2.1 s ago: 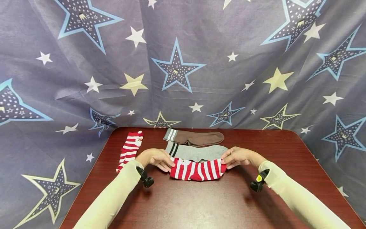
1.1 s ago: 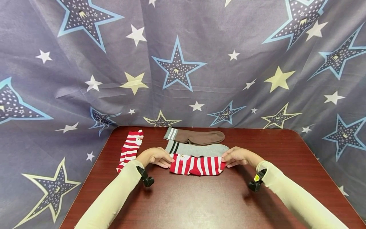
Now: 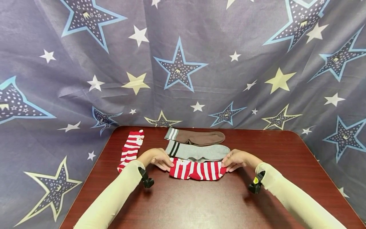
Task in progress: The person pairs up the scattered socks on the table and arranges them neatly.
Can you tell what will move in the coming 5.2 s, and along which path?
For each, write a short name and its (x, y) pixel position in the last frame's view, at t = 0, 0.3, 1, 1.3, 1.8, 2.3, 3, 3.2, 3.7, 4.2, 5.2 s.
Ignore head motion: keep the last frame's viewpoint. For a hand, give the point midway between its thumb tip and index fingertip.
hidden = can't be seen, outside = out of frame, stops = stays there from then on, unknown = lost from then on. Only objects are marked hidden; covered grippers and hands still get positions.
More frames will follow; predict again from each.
red and white striped sock: (197, 170) (197, 170) (196, 170) (195, 171) (191, 171) stops
left hand: (168, 164) (168, 165) (168, 165) (169, 166) (169, 166) (169, 166) (166, 159) (161, 150) (133, 138) (117, 148) (126, 153)
right hand: (216, 166) (216, 166) (216, 167) (216, 167) (217, 167) (217, 168) (211, 149) (199, 140) (169, 136) (155, 143) (147, 151)

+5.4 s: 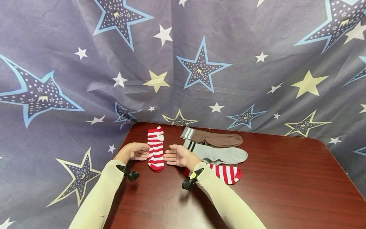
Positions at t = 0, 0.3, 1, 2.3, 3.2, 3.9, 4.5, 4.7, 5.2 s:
red and white striped sock: (156, 149) (156, 149) (161, 149) (166, 152) (169, 155) (174, 156) (184, 152) (189, 151) (202, 152)
left hand: (146, 149) (149, 150) (154, 149) (160, 147) (154, 141) (153, 144) (157, 145) (160, 144) (170, 144)
right hand: (163, 149) (163, 149) (163, 150) (164, 157) (173, 162) (180, 160) (192, 154) (197, 153) (212, 153)

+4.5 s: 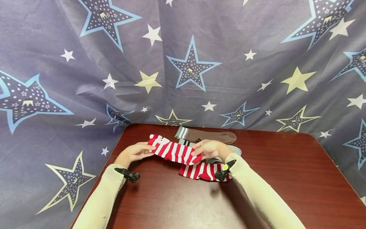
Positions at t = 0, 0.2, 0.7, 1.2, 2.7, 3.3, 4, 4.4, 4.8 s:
red and white striped sock: (174, 151) (179, 151) (191, 152) (201, 154) (208, 167) stops
left hand: (151, 146) (154, 145) (164, 144) (171, 147) (179, 161) stops
right hand: (186, 153) (191, 152) (205, 152) (217, 152) (225, 162) (223, 165) stops

